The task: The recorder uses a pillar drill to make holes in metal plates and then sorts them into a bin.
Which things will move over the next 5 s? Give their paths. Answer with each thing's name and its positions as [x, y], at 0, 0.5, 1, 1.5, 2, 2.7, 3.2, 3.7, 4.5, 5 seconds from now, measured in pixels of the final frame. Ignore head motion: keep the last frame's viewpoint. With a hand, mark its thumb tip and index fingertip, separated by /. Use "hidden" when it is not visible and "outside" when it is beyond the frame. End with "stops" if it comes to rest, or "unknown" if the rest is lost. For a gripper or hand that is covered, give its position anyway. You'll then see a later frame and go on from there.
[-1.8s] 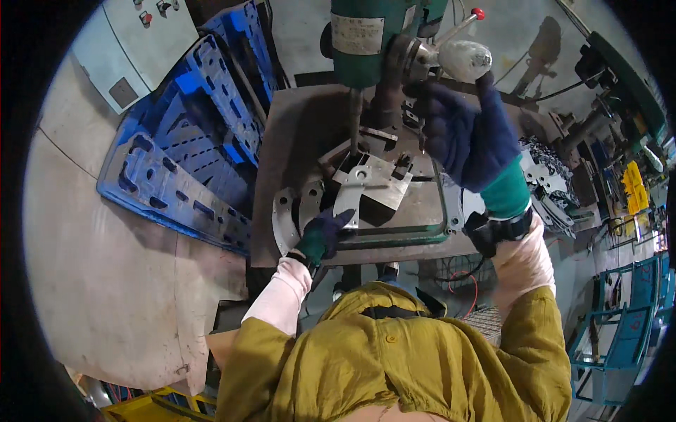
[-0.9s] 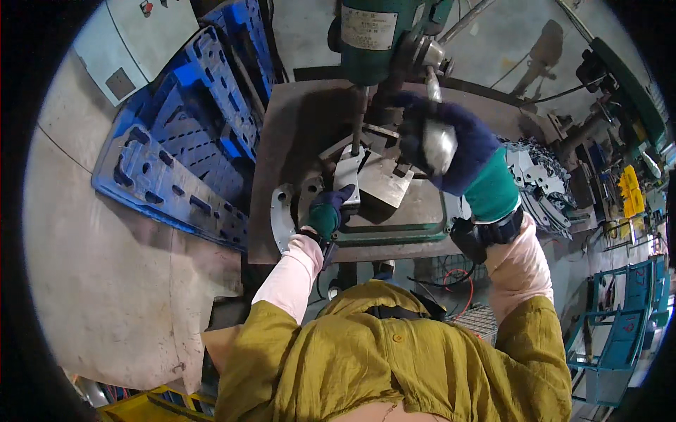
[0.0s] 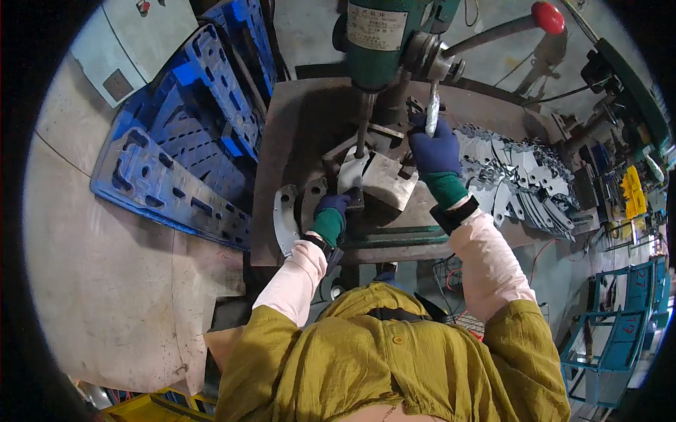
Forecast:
three-spoke drill feed handle: [434, 95] [436, 95] [446, 98] [454, 76] [430, 94] [472, 64] stops
curved metal plate: [351, 175] [351, 175] [356, 175] [353, 175] [347, 176] [344, 203] [282, 223] [290, 216] stops
curved metal plate: hidden hidden hidden hidden hidden hidden hidden [481, 207] [478, 204] [474, 194]
left hand: [354, 200]/[341, 196] [352, 193]/[345, 198] [359, 188]/[357, 197] [361, 188]/[356, 199] [351, 186]/[339, 196] [347, 215]/[340, 211] [287, 235]/[278, 231] [295, 230]/[261, 228] [270, 230]/[246, 222] [300, 228]/[294, 216]
right hand: [415, 133]/[418, 123] [424, 122]/[427, 112] [428, 119]/[436, 106] [448, 84]/[456, 74] [415, 129]/[412, 127] [493, 57]/[442, 64] [466, 181]/[445, 187] [461, 235]/[481, 218] [461, 218]/[467, 214] [488, 207]/[488, 200]

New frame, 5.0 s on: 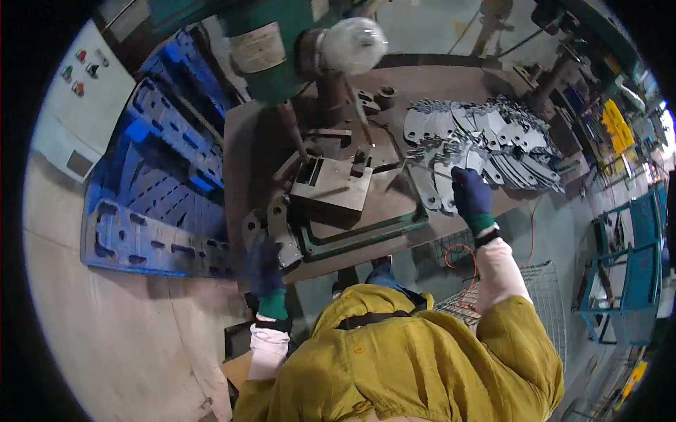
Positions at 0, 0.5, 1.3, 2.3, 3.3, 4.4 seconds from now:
three-spoke drill feed handle: [333, 49] [333, 49] [354, 45] [356, 86] [369, 77] [356, 85]
curved metal plate: [435, 171] [340, 228] [306, 188] stops
left hand: [269, 252]/[262, 241] [329, 258]/[342, 245] [313, 198]/[317, 202] [320, 204]/[309, 204] [313, 200]/[315, 205] [314, 198]/[304, 195]
right hand: [454, 181]/[453, 173] [376, 199]/[363, 179] [354, 9]/[308, 32] [344, 130]/[342, 118] [358, 104]/[362, 89] [345, 138]/[331, 141]

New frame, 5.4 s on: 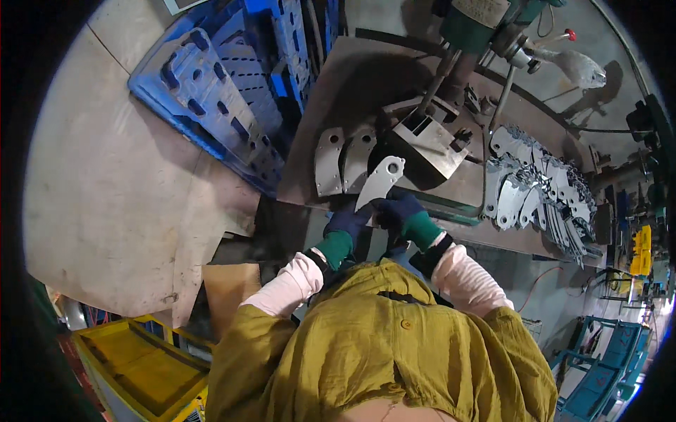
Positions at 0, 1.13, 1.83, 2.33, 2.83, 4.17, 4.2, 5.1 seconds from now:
curved metal plate: [378, 184] [329, 155] hidden hidden hidden hidden hidden hidden
stack of curved metal plates: [328, 165] [328, 165] [336, 163] [319, 162] [325, 212] outside outside hidden
stack of curved metal plates: [357, 160] [356, 160] [369, 169] [356, 169] hidden outside outside [168, 421]
left hand: [369, 215]/[365, 204] [351, 191]/[326, 162] [341, 173]/[328, 163] [325, 169]/[320, 157] [330, 209]/[310, 192] outside outside [192, 388]/[180, 380]
right hand: [376, 201]/[374, 202] [360, 170]/[371, 166] [367, 186]/[359, 166] [357, 193]/[346, 174] [359, 207]/[351, 198] outside outside outside

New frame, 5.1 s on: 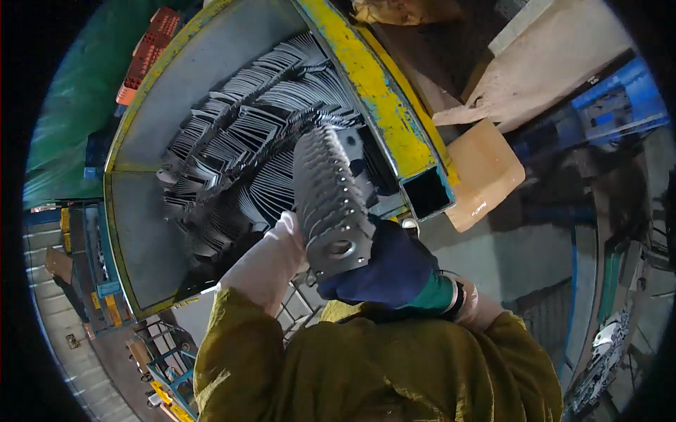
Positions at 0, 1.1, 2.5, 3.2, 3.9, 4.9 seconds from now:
stack of curved metal plates: [332, 206] [260, 191] [317, 157] hidden hidden hidden
left hand: [336, 186]/[334, 164] [272, 229]/[266, 211] [298, 177]/[292, 151] [457, 275]/[462, 265] [560, 316]/[567, 316] [597, 239]/[595, 236]
right hand: [332, 284]/[323, 244] [258, 250]/[262, 182] [462, 267]/[461, 246] [476, 340]/[482, 323] [556, 349]/[554, 341] [580, 335]/[580, 345]

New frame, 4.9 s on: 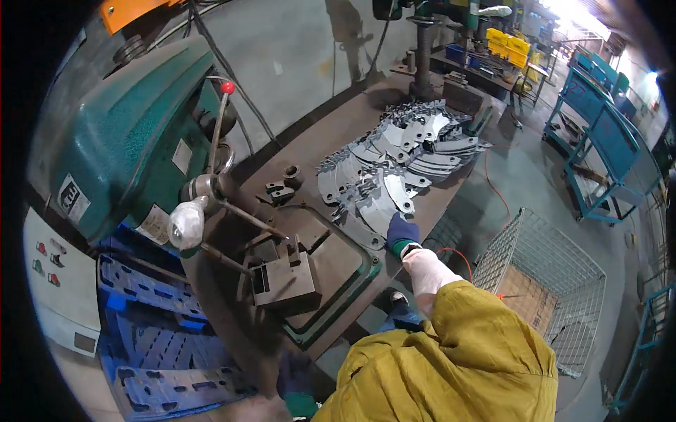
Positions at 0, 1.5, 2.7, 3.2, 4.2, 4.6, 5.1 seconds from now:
three-spoke drill feed handle: [196, 206] [199, 201] [205, 231] [234, 215] [247, 196] [259, 177] [247, 187]
curved metal plate: [398, 195] [249, 321] [251, 311] stops
left hand: [289, 360]/[287, 353] [270, 309]/[280, 306] [270, 301]/[277, 303] [270, 299]/[282, 304] [274, 302]/[280, 305] [278, 302]/[282, 304] [272, 299]/[279, 303]
right hand: [386, 234]/[395, 217] [207, 181]/[193, 237] [220, 234]/[209, 254] [252, 263]/[248, 256] [257, 224]/[253, 213] [260, 195]/[259, 186] [256, 214]/[256, 206]

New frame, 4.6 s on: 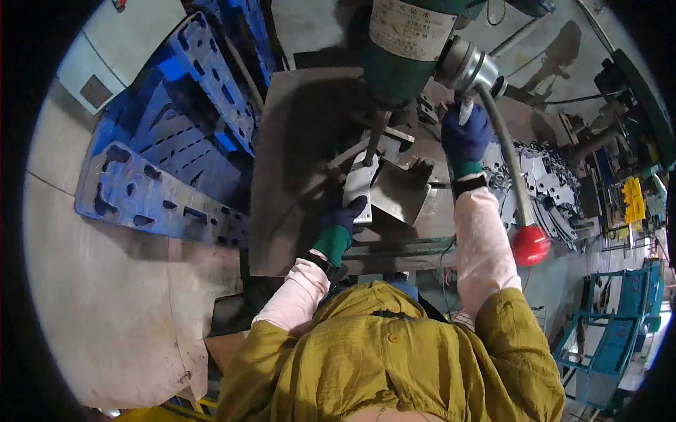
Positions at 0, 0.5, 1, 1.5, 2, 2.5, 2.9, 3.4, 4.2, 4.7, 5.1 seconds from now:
three-spoke drill feed handle: [470, 95] [454, 90] [517, 83] [511, 87] [511, 87] [511, 87] [511, 87] [520, 91] [465, 117] [455, 105] [453, 101]
curved metal plate: [358, 186] [354, 187] [359, 192] [299, 233] [318, 226] [310, 223] stops
curved metal plate: hidden hidden hidden [488, 210] [482, 211] [488, 197] [393, 261] [357, 198] [354, 185] stops
left hand: [363, 199]/[358, 201] [357, 190]/[352, 196] [352, 198]/[348, 199] [284, 240]/[285, 239] [302, 232]/[293, 237] [296, 231]/[280, 225] [381, 268]/[393, 255] [359, 221]/[358, 209] [357, 191]/[356, 201] [353, 198]/[335, 203] [354, 196]/[336, 198]
right hand: [454, 107]/[460, 99] [437, 117]/[439, 110] [524, 63]/[468, 56] [481, 209]/[490, 210] [472, 224]/[489, 220] [485, 222]/[489, 215] [432, 227]/[426, 214] [525, 112]/[479, 90] [440, 166]/[424, 144] [427, 135]/[428, 125] [433, 125]/[442, 118]

